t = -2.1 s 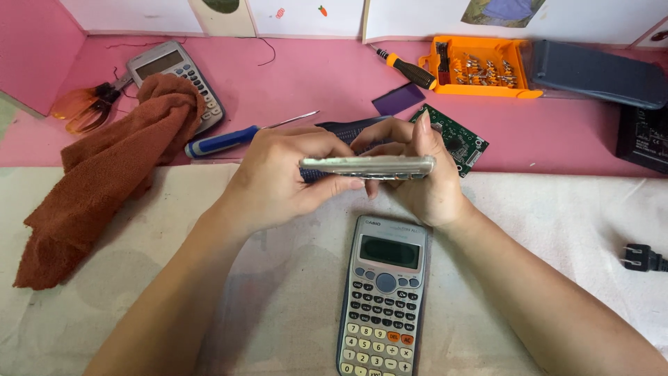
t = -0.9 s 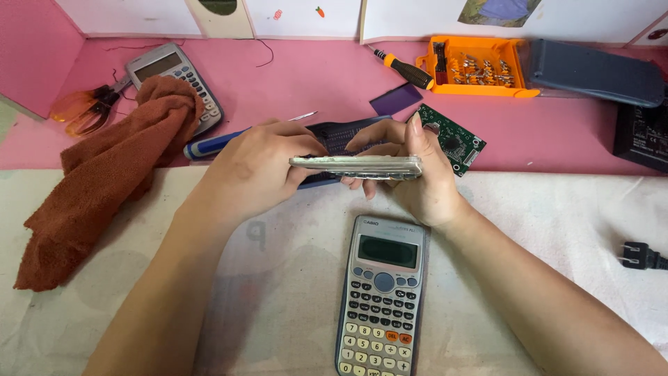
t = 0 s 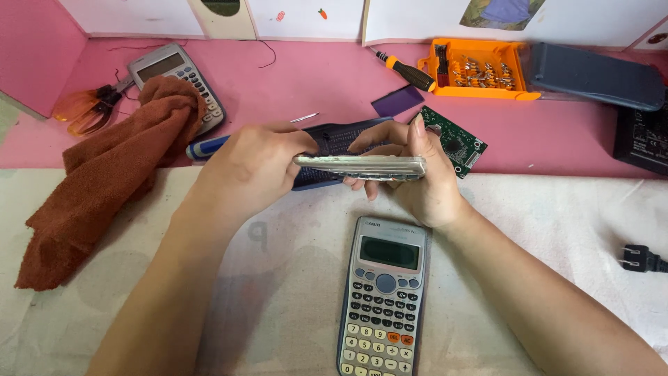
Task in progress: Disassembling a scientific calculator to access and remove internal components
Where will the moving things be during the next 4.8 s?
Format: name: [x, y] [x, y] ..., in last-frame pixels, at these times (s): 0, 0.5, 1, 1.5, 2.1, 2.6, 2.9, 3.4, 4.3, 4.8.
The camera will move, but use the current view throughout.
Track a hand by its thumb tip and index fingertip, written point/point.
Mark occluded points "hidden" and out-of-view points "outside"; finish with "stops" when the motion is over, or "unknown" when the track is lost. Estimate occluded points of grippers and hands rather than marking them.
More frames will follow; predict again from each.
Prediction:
silver calculator front casing: [362, 167] [363, 167] [362, 168] [364, 167] [359, 171] [342, 188] stops
left hand: [286, 158]/[312, 156] [280, 162]/[283, 173] [293, 163]/[311, 162] [284, 172]/[310, 187] [289, 169]/[306, 177] [303, 180]/[318, 172] [317, 184]/[294, 186] [325, 183]/[326, 190] [324, 182]/[317, 188] [316, 180]/[320, 182]
right hand: [417, 120]/[353, 152] [417, 117]/[352, 153] [418, 118]/[354, 154] [415, 118]/[351, 155] [409, 124]/[353, 158] [394, 137]/[346, 162] [386, 143]/[344, 163] [383, 142]/[342, 163] [384, 135]/[344, 156] [383, 134]/[343, 155]

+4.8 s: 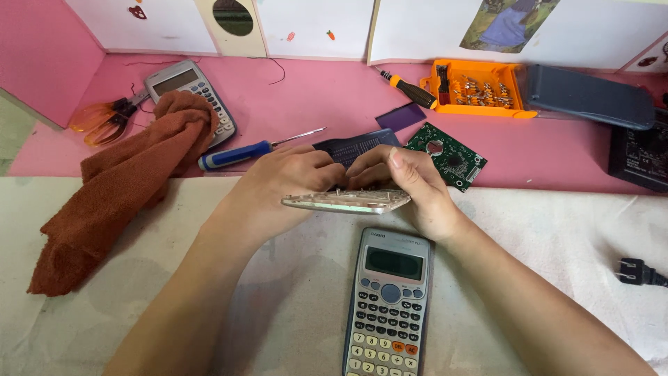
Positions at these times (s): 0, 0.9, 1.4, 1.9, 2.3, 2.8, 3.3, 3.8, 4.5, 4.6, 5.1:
silver calculator front casing: [348, 201] [376, 185] [405, 163] [408, 161] [404, 158] [394, 162] [365, 182] [350, 200] stops
small blue-grey calculator key: hidden hidden [319, 193] [365, 252] [330, 179] hidden hidden hidden hidden hidden hidden
left hand: [324, 191]/[328, 194] [340, 170]/[348, 150] [332, 218]/[297, 150] [373, 281]/[355, 207] [322, 180]/[333, 176] [310, 198]/[333, 198] [317, 195]/[333, 196] [311, 196]/[342, 196] [308, 196]/[340, 189] [309, 195]/[343, 188] [309, 192]/[325, 186]
right hand: [390, 149]/[350, 169] [415, 134]/[364, 168] [435, 137]/[364, 155] [424, 143]/[370, 146] [428, 142]/[369, 156] [433, 142]/[363, 159] [410, 138]/[359, 173] [390, 148]/[352, 168] stops

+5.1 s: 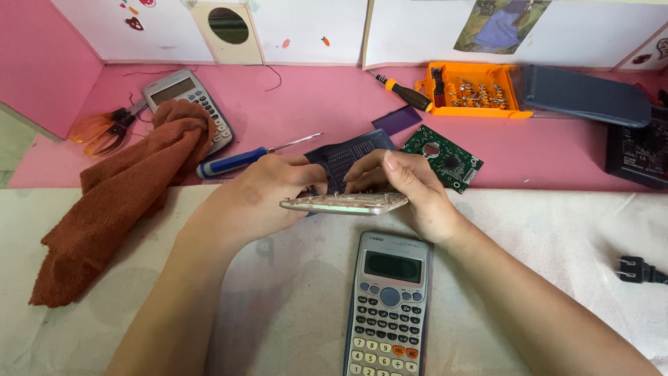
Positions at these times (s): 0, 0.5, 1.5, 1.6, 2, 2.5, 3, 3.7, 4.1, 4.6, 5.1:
silver calculator front casing: [345, 204] [344, 203] [344, 203] [344, 204] [342, 205] [342, 206] [340, 210] [339, 213] [350, 194] [366, 176] [369, 174]
left hand: [306, 198]/[321, 191] [306, 200]/[324, 187] [310, 183]/[316, 187] [316, 193]/[321, 196] [322, 195]/[314, 199] [321, 197]/[322, 203] [298, 203]/[316, 204] [316, 207]/[327, 209] [323, 213]/[329, 206] [310, 216]/[326, 209] [309, 213]/[318, 209]
right hand: [385, 151]/[350, 173] [384, 152]/[350, 173] [385, 159]/[349, 179] [386, 158]/[351, 178] [385, 160]/[350, 180] [383, 160]/[350, 181] [380, 166]/[347, 182] [378, 168]/[347, 186] [393, 151]/[354, 177] [407, 136]/[358, 173] [408, 135]/[359, 172]

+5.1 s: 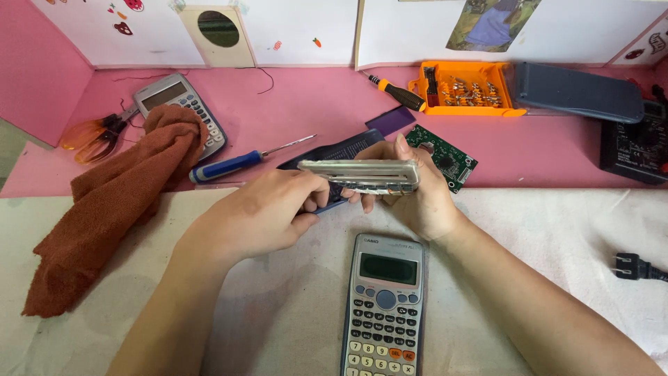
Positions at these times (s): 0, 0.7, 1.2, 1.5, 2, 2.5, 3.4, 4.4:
silver calculator front casing: [361, 176] [364, 175] [362, 175] [363, 176] [366, 172] [370, 172] stops
dark blue calculator cover with printed chart: [331, 155] [331, 155] [331, 155] [331, 155] [331, 155] [328, 185] [335, 186] [325, 182]
left hand: [304, 216]/[312, 212] [312, 223]/[314, 210] [306, 227]/[307, 211] [304, 225]/[297, 210] [314, 209]/[306, 191] [310, 188]/[309, 182] [324, 192]/[321, 192] [310, 170]/[312, 161]
right hand: [399, 137]/[352, 175] [401, 134]/[349, 161] [400, 138]/[351, 164] [400, 137]/[351, 164] [404, 133]/[351, 159] stops

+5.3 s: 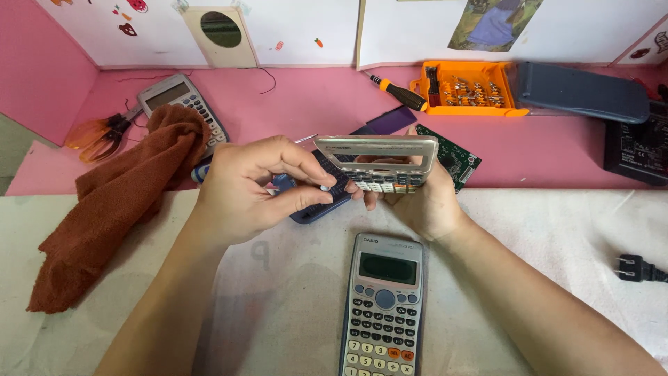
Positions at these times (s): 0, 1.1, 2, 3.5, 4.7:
silver calculator front casing: [379, 166] [392, 159] [387, 158] [370, 173] [335, 274]
small black calculator key: [325, 188] [322, 181] [321, 170] [268, 143] [373, 256]
left hand: [332, 197]/[325, 176] [326, 187]/[319, 177] [323, 175]/[308, 166] [268, 157]/[236, 137] [371, 250]/[375, 248]
right hand: [412, 130]/[356, 159] [415, 140]/[360, 156] [413, 141]/[360, 156] [407, 138]/[359, 165] [396, 234]/[340, 166]

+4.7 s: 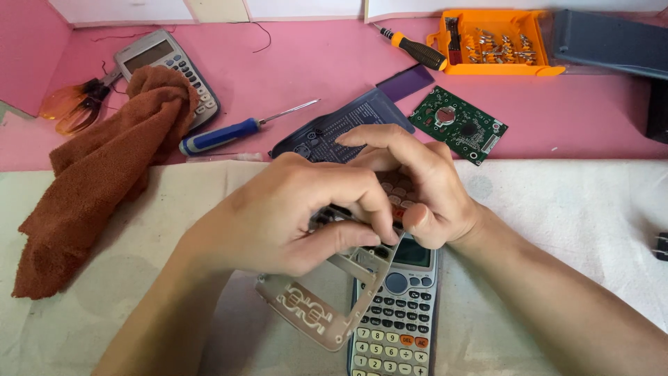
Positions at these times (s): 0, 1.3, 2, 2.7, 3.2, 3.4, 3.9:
silver calculator front casing: [339, 266] [455, 119] [452, 115] [452, 112] stops
small dark calculator key: hidden hidden hidden [348, 229] [369, 242] [365, 246] hidden
left hand: [381, 238]/[386, 235] [302, 173]/[327, 174] [300, 169]/[324, 172] [352, 247]/[357, 194] [367, 251]/[378, 229] [369, 259]/[374, 232] [348, 206]/[354, 193]
right hand: [415, 223]/[344, 138] [513, 101]/[389, 101] [505, 96]/[388, 103] [504, 96]/[404, 110] [504, 87]/[387, 93] [503, 89]/[390, 94] [498, 93]/[392, 96]

